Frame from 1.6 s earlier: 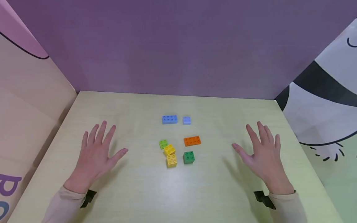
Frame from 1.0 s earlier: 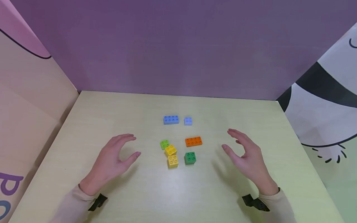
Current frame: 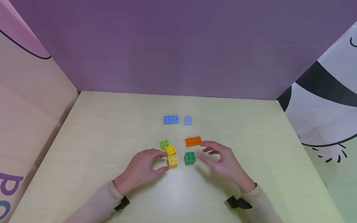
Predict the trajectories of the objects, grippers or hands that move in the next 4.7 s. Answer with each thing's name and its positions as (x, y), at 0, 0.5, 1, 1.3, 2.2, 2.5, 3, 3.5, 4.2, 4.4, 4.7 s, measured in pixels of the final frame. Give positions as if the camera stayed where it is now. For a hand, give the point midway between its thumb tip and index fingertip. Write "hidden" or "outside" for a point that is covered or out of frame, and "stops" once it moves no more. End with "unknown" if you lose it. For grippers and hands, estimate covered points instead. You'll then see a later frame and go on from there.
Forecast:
dark green square brick: (190, 158) (190, 158) (190, 158) (189, 158) (186, 156) (183, 155) (178, 157) (175, 158) stops
right hand: (205, 149) (199, 155) (197, 157) (197, 157) (193, 154) (190, 154) (185, 156) (183, 158) stops

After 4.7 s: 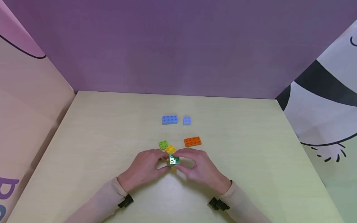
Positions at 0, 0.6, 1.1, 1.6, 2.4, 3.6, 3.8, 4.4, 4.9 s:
left hand: (178, 163) (178, 162) (179, 162) (178, 162) (176, 148) (176, 151) (176, 152) (174, 148) (173, 147)

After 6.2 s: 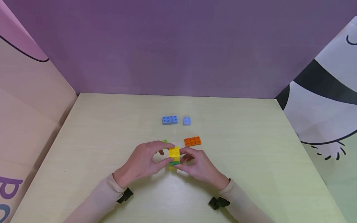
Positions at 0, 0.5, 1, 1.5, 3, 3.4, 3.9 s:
left hand: (181, 153) (183, 155) (182, 156) (182, 156) (181, 156) (175, 151) (185, 141)

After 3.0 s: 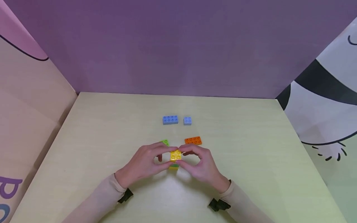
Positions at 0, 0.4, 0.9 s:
left hand: (182, 156) (176, 151) (185, 141)

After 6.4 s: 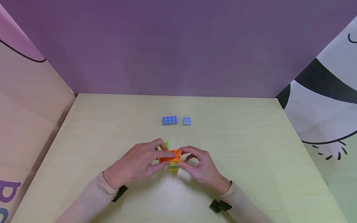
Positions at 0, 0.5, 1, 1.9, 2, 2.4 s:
dark green square brick: (174, 167) (174, 167) (174, 167) (178, 153) stops
pale yellow square brick: (174, 170) (174, 170) (174, 170) (177, 156) stops
bright yellow square brick: (174, 164) (174, 164) (174, 164) (178, 149) (179, 147) (179, 146)
orange rectangular brick: (170, 155) (170, 156) (171, 156) (176, 142) (177, 140) (177, 138)
left hand: (178, 160) (179, 159) (179, 159) (173, 144) stops
right hand: (183, 157) (183, 156) (182, 154) (188, 141) (188, 139) (189, 138)

